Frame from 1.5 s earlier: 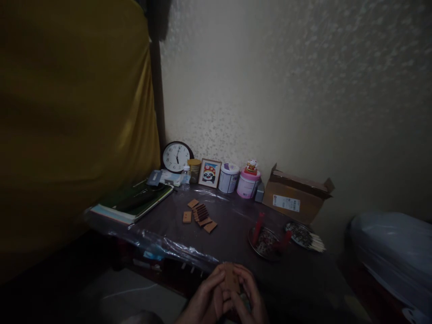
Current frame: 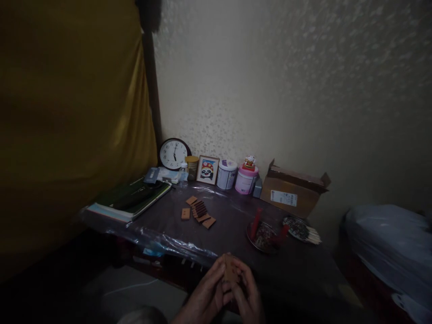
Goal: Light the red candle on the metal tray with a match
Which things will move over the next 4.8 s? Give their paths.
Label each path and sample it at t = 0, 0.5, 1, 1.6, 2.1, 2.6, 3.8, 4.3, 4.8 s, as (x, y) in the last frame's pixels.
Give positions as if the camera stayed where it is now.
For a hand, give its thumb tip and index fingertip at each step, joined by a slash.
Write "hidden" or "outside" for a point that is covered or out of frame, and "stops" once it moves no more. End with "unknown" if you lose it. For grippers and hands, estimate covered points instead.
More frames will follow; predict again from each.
small brown matchbox: (229, 271) (229, 269) (228, 269) (230, 280) (226, 289) (224, 294) (225, 289) stops
left hand: (224, 266)/(230, 257) (223, 264)/(230, 256) (223, 265)/(229, 257) (226, 270)/(237, 269) (226, 275)/(237, 283) (224, 279)/(233, 292) (228, 278)/(231, 271) (228, 277)/(233, 268) (228, 275)/(232, 267)
right hand: (233, 278)/(231, 261) (230, 276)/(231, 260) (228, 279)/(231, 259) (242, 269)/(240, 271) (240, 283)/(237, 285) (238, 294)/(233, 300) (239, 280)/(238, 281) (239, 278)/(240, 284) (249, 271)/(251, 279)

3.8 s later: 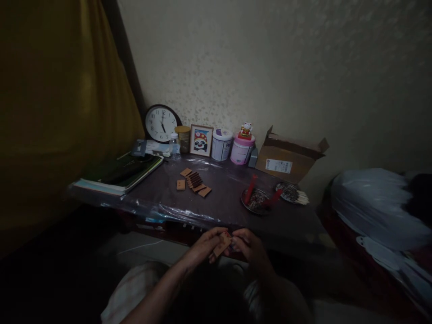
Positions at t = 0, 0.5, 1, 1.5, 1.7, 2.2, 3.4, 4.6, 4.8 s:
small brown matchbox: (222, 244) (222, 243) (223, 243) (222, 241) (223, 240) (222, 234) (222, 235) (223, 236) (228, 232)
left hand: (224, 236)/(228, 230) (225, 235)/(229, 228) (224, 234)/(229, 227) (224, 231)/(227, 225) (224, 231)/(227, 224) (224, 226)/(223, 217) (223, 225)/(224, 219) (221, 225)/(222, 224) (224, 229)/(226, 220)
right hand: (235, 237)/(234, 238) (235, 235)/(236, 240) (244, 230)/(246, 235) (244, 229)/(245, 233) (246, 226)/(245, 231) (238, 235)/(239, 226) (226, 245)/(231, 224) (229, 244)/(232, 227) (233, 240)/(235, 225)

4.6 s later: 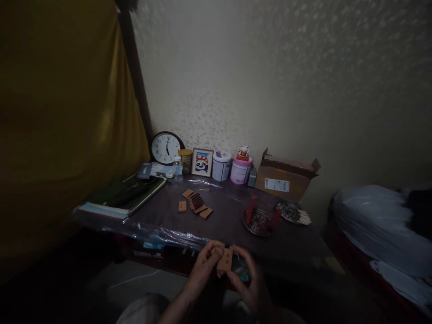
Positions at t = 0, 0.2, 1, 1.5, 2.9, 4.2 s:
small brown matchbox: (225, 261) (230, 256) (226, 251) (225, 256) (233, 258) (219, 269)
left hand: (223, 248)/(223, 248) (225, 252)/(227, 243) (225, 254)/(227, 244) (225, 261)/(226, 248) (229, 261)/(227, 253) (214, 272)/(214, 265)
right hand: (231, 270)/(234, 250) (235, 265)/(237, 248) (254, 249)/(251, 246) (259, 251)/(256, 243) (251, 265)/(245, 257) unknown

